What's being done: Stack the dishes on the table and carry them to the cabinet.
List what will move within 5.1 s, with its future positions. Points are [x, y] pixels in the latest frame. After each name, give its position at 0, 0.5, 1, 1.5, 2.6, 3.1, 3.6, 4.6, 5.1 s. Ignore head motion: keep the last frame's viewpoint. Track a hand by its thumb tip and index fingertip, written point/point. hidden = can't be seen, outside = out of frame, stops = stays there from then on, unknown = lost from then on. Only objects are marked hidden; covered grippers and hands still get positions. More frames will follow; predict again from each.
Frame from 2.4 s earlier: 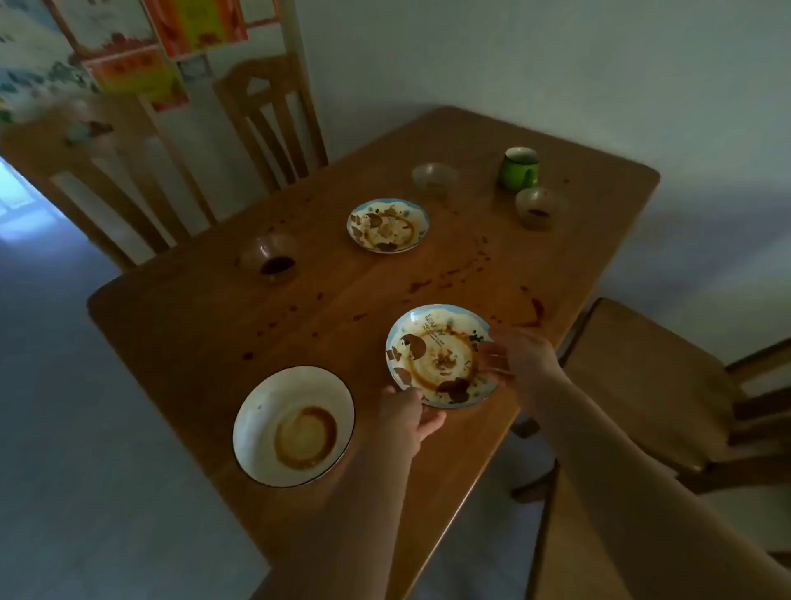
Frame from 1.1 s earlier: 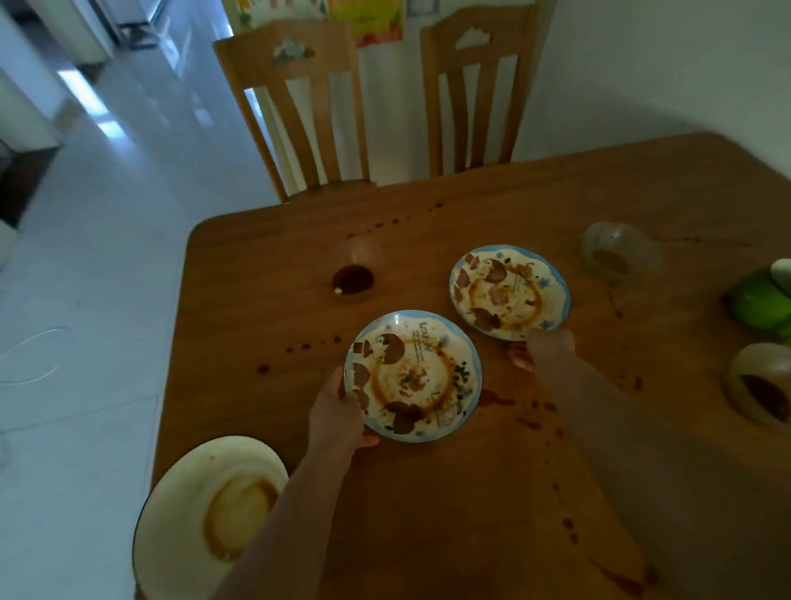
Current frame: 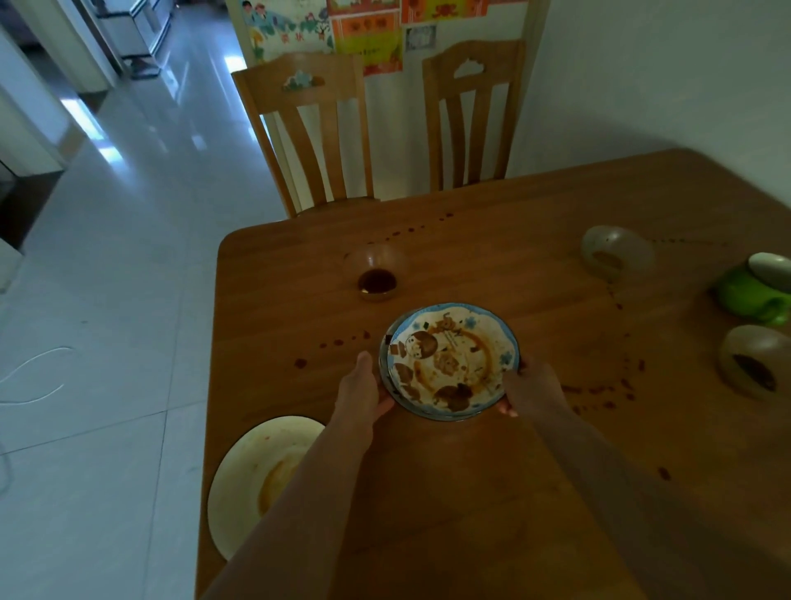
white bowl with dark rim: [272, 485] [272, 485] [272, 485] [272, 485] [294, 373] [414, 320] [441, 359] [442, 355] [441, 352]
small clear glass bowl: [376, 271] [376, 271] [376, 271] [376, 271] [380, 273] [454, 219] [452, 299] [442, 355] [442, 356]
left hand: [366, 354]/[376, 364] [368, 352]/[375, 363] [369, 351]/[380, 366] [323, 430]/[330, 400] [253, 382]/[254, 379] [364, 319]/[363, 318] [393, 350]/[391, 352] [395, 327]/[390, 327] [401, 328]/[408, 333]
right hand: [512, 376]/[501, 375] [503, 381]/[497, 403] [499, 385]/[506, 383] [416, 338]/[423, 333] [401, 285]/[400, 284] [481, 217]/[479, 242] [488, 287]/[485, 301] [486, 346]/[492, 351] [485, 349]/[482, 334]

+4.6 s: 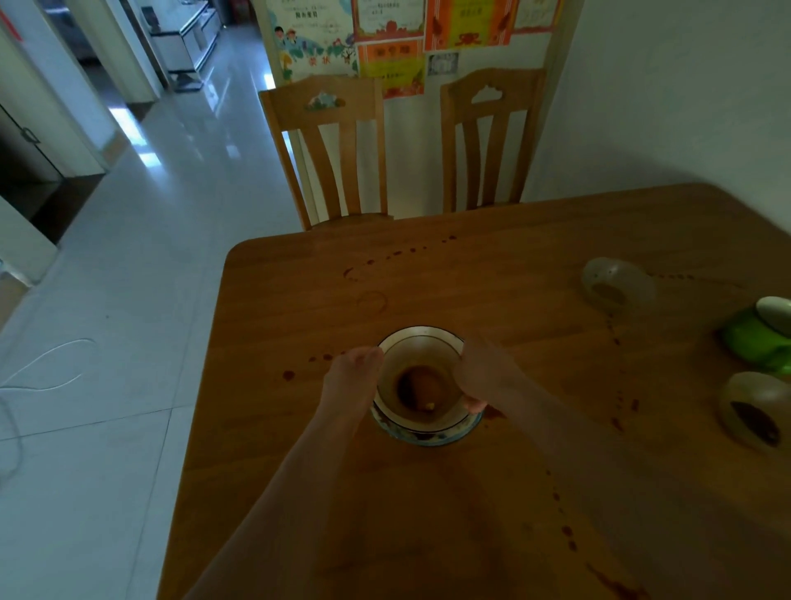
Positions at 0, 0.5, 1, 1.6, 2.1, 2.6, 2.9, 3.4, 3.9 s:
small clear glass bowl: [617, 286] [617, 286] [617, 286] [617, 286] [616, 285] [596, 294] [543, 277] [436, 328] [426, 378]
small clear glass bowl: [758, 411] [758, 411] [758, 411] [758, 411] [735, 406] [683, 372] [645, 342] [541, 312] [484, 326]
left hand: [376, 347]/[375, 346] [382, 349]/[391, 354] [509, 322]/[492, 309] [648, 320]/[609, 317] [614, 302]/[600, 306] [582, 312]/[573, 305] [518, 295]/[514, 295] [405, 335]/[408, 356] [392, 370]/[389, 391]
right hand: [466, 373]/[470, 379] [464, 377]/[464, 361] [564, 337]/[554, 338] outside outside/[777, 405] [741, 384]/[738, 397] [694, 365]/[696, 382] [576, 339]/[574, 345] [531, 346]/[524, 359]

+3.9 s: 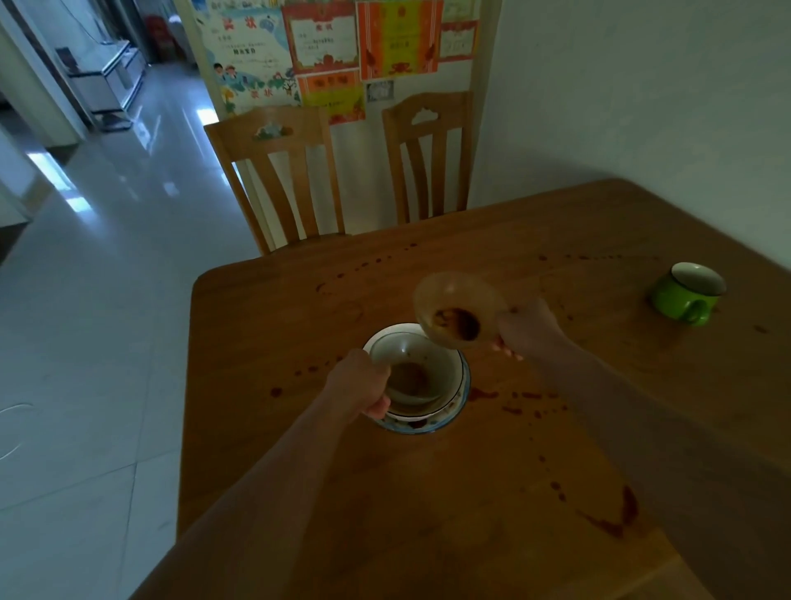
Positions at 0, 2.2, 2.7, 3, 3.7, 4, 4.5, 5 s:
blue-rimmed patterned plate: [420, 391] [402, 402] [380, 508] outside hidden hidden hidden hidden
white bowl with dark rim: [413, 372] [398, 375] [381, 476] outside hidden hidden hidden hidden
small clear glass bowl: [459, 312] [395, 371] [372, 477] outside hidden hidden hidden hidden
left hand: [380, 367]/[380, 387] [342, 326]/[352, 372] [326, 400]/[326, 423] [399, 549]/[400, 542] unknown
right hand: [500, 323]/[496, 335] [433, 333]/[436, 361] [452, 456]/[454, 480] outside unknown

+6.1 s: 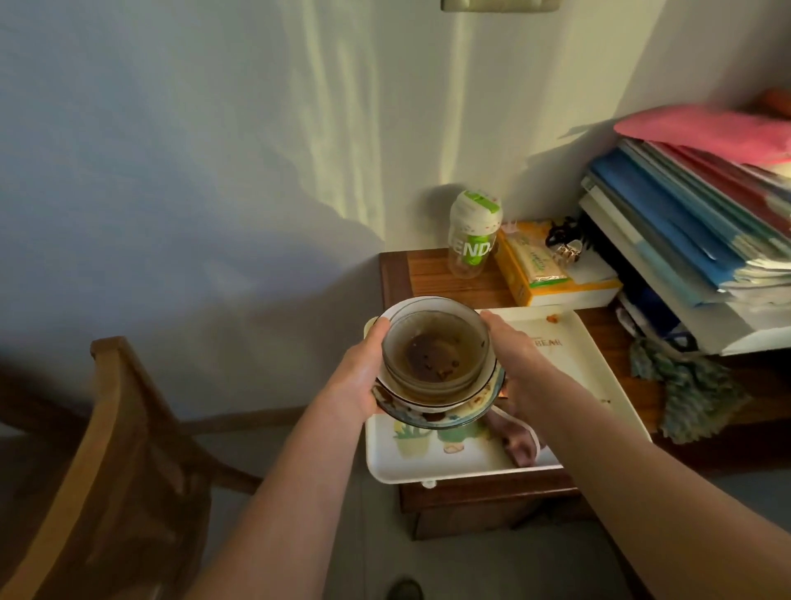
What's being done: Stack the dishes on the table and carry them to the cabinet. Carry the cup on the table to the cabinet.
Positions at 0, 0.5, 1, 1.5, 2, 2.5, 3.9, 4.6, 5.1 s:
blue-rimmed patterned plate: [436, 387] [439, 381] [441, 383] [441, 379] [442, 377] [436, 368] stops
mauve cloth with pale trim: [514, 437] [514, 437] [514, 437] [514, 437] [521, 409] [549, 451] hidden hidden hidden
left hand: [392, 318]/[406, 345] [394, 315]/[408, 339] [398, 316]/[404, 343] [393, 319]/[393, 334] [392, 364]/[397, 368] [433, 448]/[430, 443] unknown
right hand: [477, 306]/[476, 334] [476, 304]/[474, 328] [484, 313]/[474, 338] [498, 348]/[516, 346] [533, 421]/[531, 384] [565, 463]/[560, 424] unknown

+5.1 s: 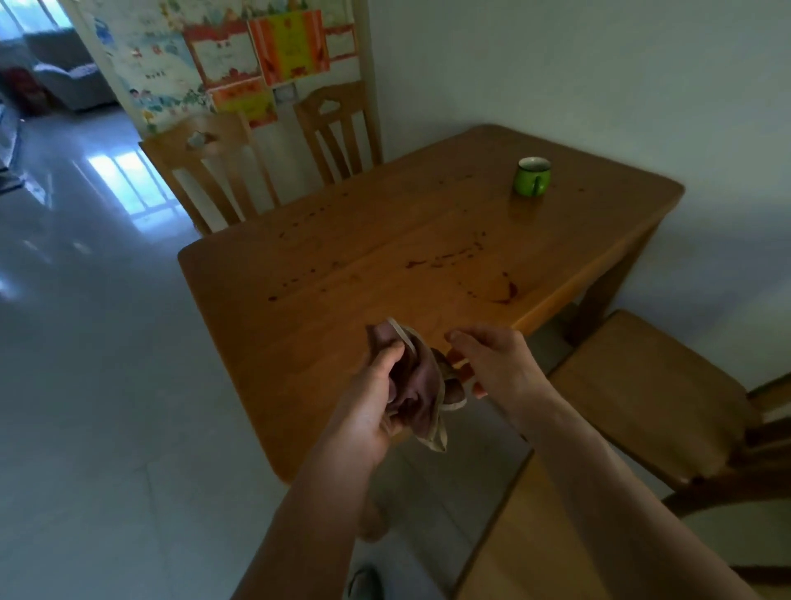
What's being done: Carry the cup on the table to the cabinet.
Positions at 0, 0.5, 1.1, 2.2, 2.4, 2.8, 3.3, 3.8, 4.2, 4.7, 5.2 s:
green mug: [533, 177] [533, 177] [533, 177] [530, 183] [524, 181] [505, 191] [495, 257] [635, 424] outside hidden hidden
mauve cloth with pale trim: [415, 380] [395, 285] [449, 209] [435, 234] [435, 234] [427, 230] [388, 274] [464, 378] outside hidden hidden
left hand: [405, 347]/[404, 349] [388, 261]/[390, 273] [441, 188]/[438, 198] [423, 219]/[424, 231] [422, 219]/[422, 229] [415, 210]/[418, 224] [386, 243]/[399, 254] [476, 325]/[490, 349] outside unknown
right hand: [454, 332]/[443, 343] [437, 253]/[432, 254] [491, 190]/[486, 194] [531, 184]/[529, 195] [526, 183]/[523, 191] [511, 191]/[502, 200] [505, 266]/[488, 283] [668, 477]/[626, 494] unknown

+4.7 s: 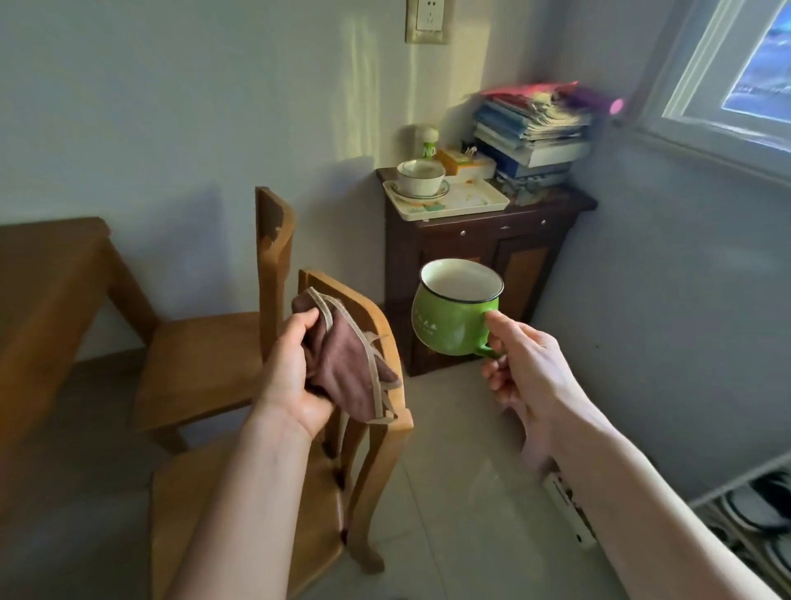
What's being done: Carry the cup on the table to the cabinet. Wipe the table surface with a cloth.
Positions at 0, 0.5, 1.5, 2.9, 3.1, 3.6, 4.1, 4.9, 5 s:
green mug: [456, 307] [487, 215] [475, 173] hidden hidden hidden hidden hidden hidden
mauve cloth with pale trim: [350, 356] [411, 244] [431, 200] [341, 327] [252, 433] outside outside outside outside
left hand: [316, 306]/[336, 310] [393, 213]/[406, 217] [416, 180]/[420, 187] [331, 291]/[303, 309] [259, 431]/[220, 440] outside outside unknown
right hand: [489, 312]/[490, 345] [505, 222]/[507, 238] [478, 183]/[476, 192] [314, 288]/[325, 298] [217, 350]/[228, 360] outside outside outside outside

